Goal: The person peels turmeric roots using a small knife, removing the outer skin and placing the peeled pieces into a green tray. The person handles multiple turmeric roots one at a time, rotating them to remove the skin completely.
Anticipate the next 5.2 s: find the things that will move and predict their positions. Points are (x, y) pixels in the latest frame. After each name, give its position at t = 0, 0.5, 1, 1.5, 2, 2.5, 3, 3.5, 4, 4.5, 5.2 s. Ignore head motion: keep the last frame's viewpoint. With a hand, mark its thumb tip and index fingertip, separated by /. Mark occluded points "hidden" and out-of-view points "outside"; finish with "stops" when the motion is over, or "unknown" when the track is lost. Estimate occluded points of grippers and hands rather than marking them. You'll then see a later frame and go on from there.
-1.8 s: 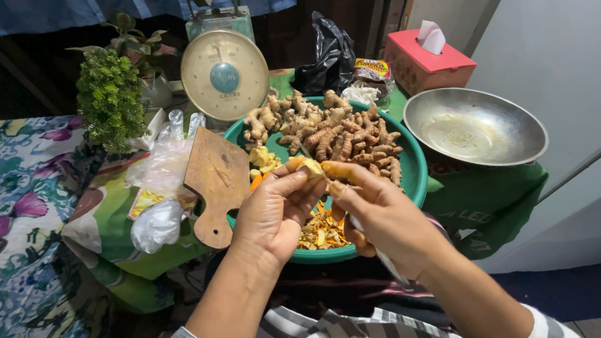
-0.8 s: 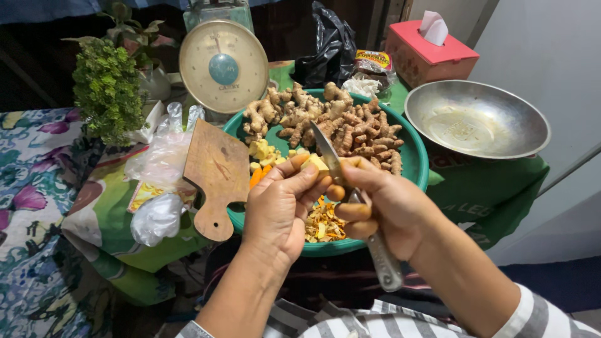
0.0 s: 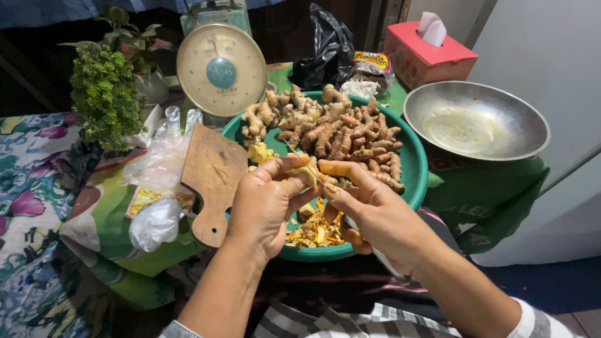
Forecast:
small steel knife: (344, 212) (346, 223) (351, 223) (365, 222) (363, 215) (369, 220) (366, 201) (329, 194) (330, 192) (330, 187) (333, 188)
pale yellow root piece: (305, 173) (301, 177) (279, 196) (259, 184) (291, 165) stops
small tan root piece: hidden hidden hidden (281, 220) (289, 213) (296, 206) (328, 195) (312, 192) (310, 181) (308, 179) (313, 175)
left hand: (306, 175)/(305, 163) (300, 177)/(299, 160) (282, 195)/(278, 179) (267, 185)/(259, 171) (282, 216)/(282, 214) (294, 209)/(297, 198) (320, 191)/(321, 191) (301, 193)/(304, 189) (300, 182)/(302, 181) (303, 183)/(306, 180) (301, 177)/(298, 174)
right hand: (330, 188)/(321, 176) (331, 199)/(316, 171) (343, 198)/(330, 200) (340, 222)/(345, 230) (342, 219)/(340, 223) (347, 217)/(340, 219) (337, 197)/(335, 192) (333, 196)/(321, 185) (336, 205)/(324, 177) (336, 203)/(325, 178) (335, 198)/(324, 174)

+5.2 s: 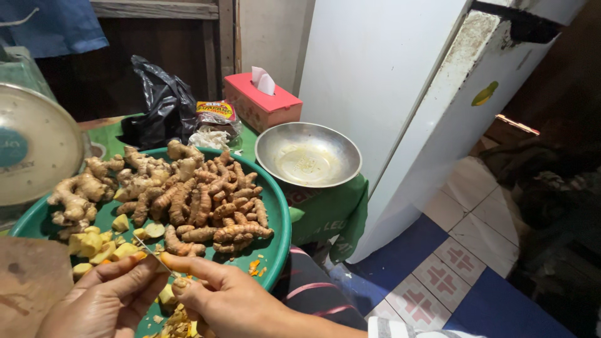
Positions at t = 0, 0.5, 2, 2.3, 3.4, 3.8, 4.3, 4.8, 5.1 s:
small steel knife: (176, 277) (170, 275) (173, 287) (181, 302) (167, 281) (177, 280) (180, 275) (199, 291) (195, 291)
small tan root piece: (155, 259) (152, 260) (149, 267) (147, 273) (131, 261) (144, 266) (130, 268) (111, 285) (107, 295)
left hand: (139, 266)/(136, 261) (141, 261)/(145, 255) (130, 260)/(139, 250) (136, 265)/(139, 251) (135, 257)/(127, 246) (144, 264)/(136, 252) (127, 268)/(129, 250) (106, 291)/(104, 279) (94, 300)/(90, 289)
right hand: (180, 291)/(163, 262) (169, 283)/(157, 265) (170, 297)/(150, 272) (165, 299)/(152, 283) (162, 291)/(149, 266) (169, 282)/(164, 266) (178, 285)/(175, 308) (174, 295)/(185, 310) (174, 285)/(169, 280)

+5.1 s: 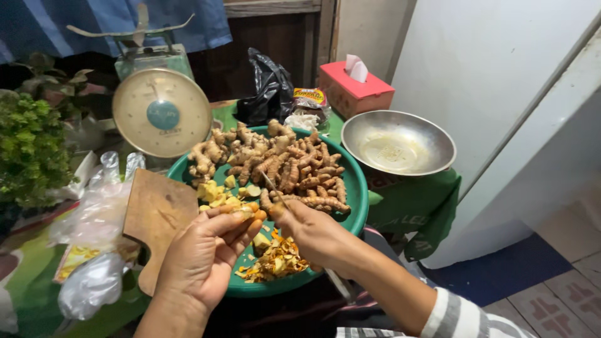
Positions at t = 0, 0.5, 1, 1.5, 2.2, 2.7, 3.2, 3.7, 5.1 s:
small steel knife: (298, 227) (285, 250) (279, 252) (273, 249) (272, 251) (277, 246) (291, 241) (267, 235) (286, 253)
small tan root piece: (246, 209) (237, 205) (242, 206) (232, 200) (231, 208) (243, 213) (241, 213) (243, 213) (233, 218)
left hand: (236, 214)/(233, 207) (230, 213)/(232, 206) (240, 213)/(242, 204) (230, 209)/(227, 202) (230, 213)/(228, 209) (240, 217)/(239, 213) (224, 215)/(233, 213) (233, 216)/(232, 209) (223, 219)/(225, 215)
right hand: (285, 217)/(279, 217) (269, 232)/(255, 201) (258, 224)/(243, 208) (255, 226)/(236, 192) (254, 230)/(236, 211) (258, 220)/(255, 219) (273, 194)/(271, 217) (257, 225)/(248, 210) (264, 226)/(268, 232)

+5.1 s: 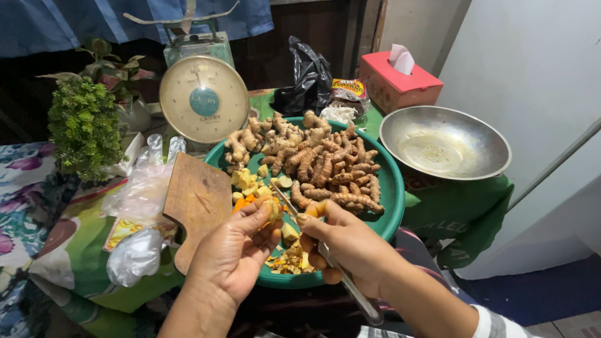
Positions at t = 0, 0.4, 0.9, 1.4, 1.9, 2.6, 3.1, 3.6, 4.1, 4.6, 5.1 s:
small steel knife: (322, 249) (317, 254) (307, 237) (325, 256) (321, 250) (330, 240) (319, 251) (322, 250) (323, 259) (324, 255) (348, 250)
small tan root piece: (270, 207) (272, 203) (280, 212) (278, 206) (285, 215) (271, 211) (276, 208) (283, 212) (280, 205) (284, 223) hidden
left hand: (261, 208)/(262, 204) (260, 210)/(263, 204) (269, 217)/(271, 209) (270, 207)/(273, 201) (279, 210)/(283, 204) (257, 209)/(262, 207) (264, 215)/(263, 204) (271, 213)/(272, 204) (265, 213)/(264, 207) (273, 226)/(269, 220) (290, 223)/(281, 206)
right hand: (301, 218)/(305, 225) (295, 231)/(279, 200) (291, 222)/(282, 209) (305, 227)/(287, 200) (298, 222)/(289, 208) (319, 207)/(314, 217) (295, 230)/(283, 205) (302, 224)/(288, 213) (301, 227)/(288, 210) (308, 223)/(297, 225) (328, 227)/(320, 243)

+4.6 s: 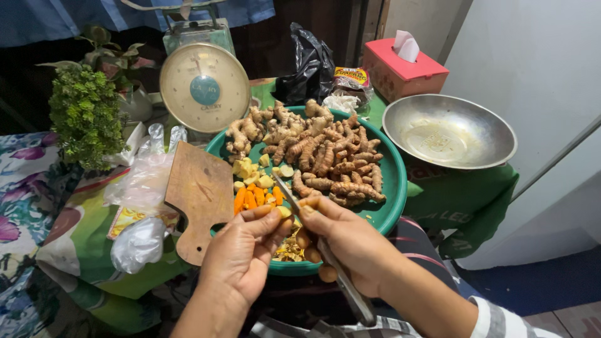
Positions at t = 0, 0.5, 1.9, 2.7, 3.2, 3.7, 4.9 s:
small steel knife: (322, 244) (346, 240) (355, 201) (331, 205) (336, 209) (346, 217) (359, 209)
angular yellow-tan root chunk: hidden (289, 219) (315, 187) (304, 176) (310, 176) (316, 176) (323, 176)
left hand: (272, 216)/(267, 210) (289, 214)/(280, 197) (307, 187)/(306, 181) (294, 175)/(295, 170) (301, 175)/(301, 170) (303, 171)/(301, 169) (307, 171)/(312, 169)
right hand: (305, 213)/(295, 215) (326, 217)/(318, 233) (332, 192)/(322, 192) (330, 203)/(316, 169) (332, 201)/(319, 178) (338, 198)/(322, 172) (344, 185)/(336, 185)

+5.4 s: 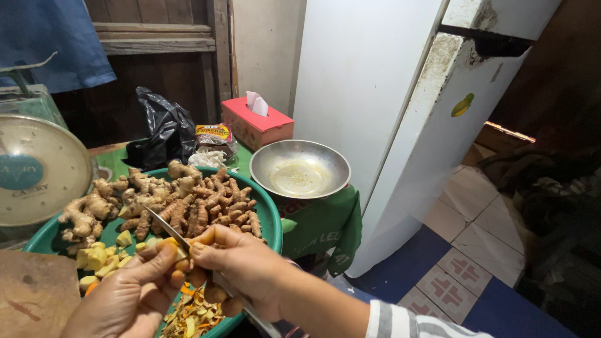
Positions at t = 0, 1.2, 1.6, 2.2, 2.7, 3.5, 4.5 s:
small steel knife: (214, 273) (197, 273) (196, 272) (200, 270) (217, 281) (195, 266) (191, 264)
angular yellow-tan root chunk: (173, 249) (168, 250) (170, 256) (173, 260) (164, 261) (176, 249) (179, 242)
left hand: (163, 246)/(170, 243) (153, 249)/(158, 250) (156, 257)/(163, 255) (156, 256)/(167, 255) (148, 258)/(153, 251) (165, 244)/(171, 243) (164, 238)/(166, 232)
right hand: (197, 252)/(197, 253) (196, 275)/(175, 251) (190, 271)/(184, 259) (194, 271)/(189, 265) (207, 260)/(194, 250) (192, 270)/(177, 247) (190, 272)/(172, 248)

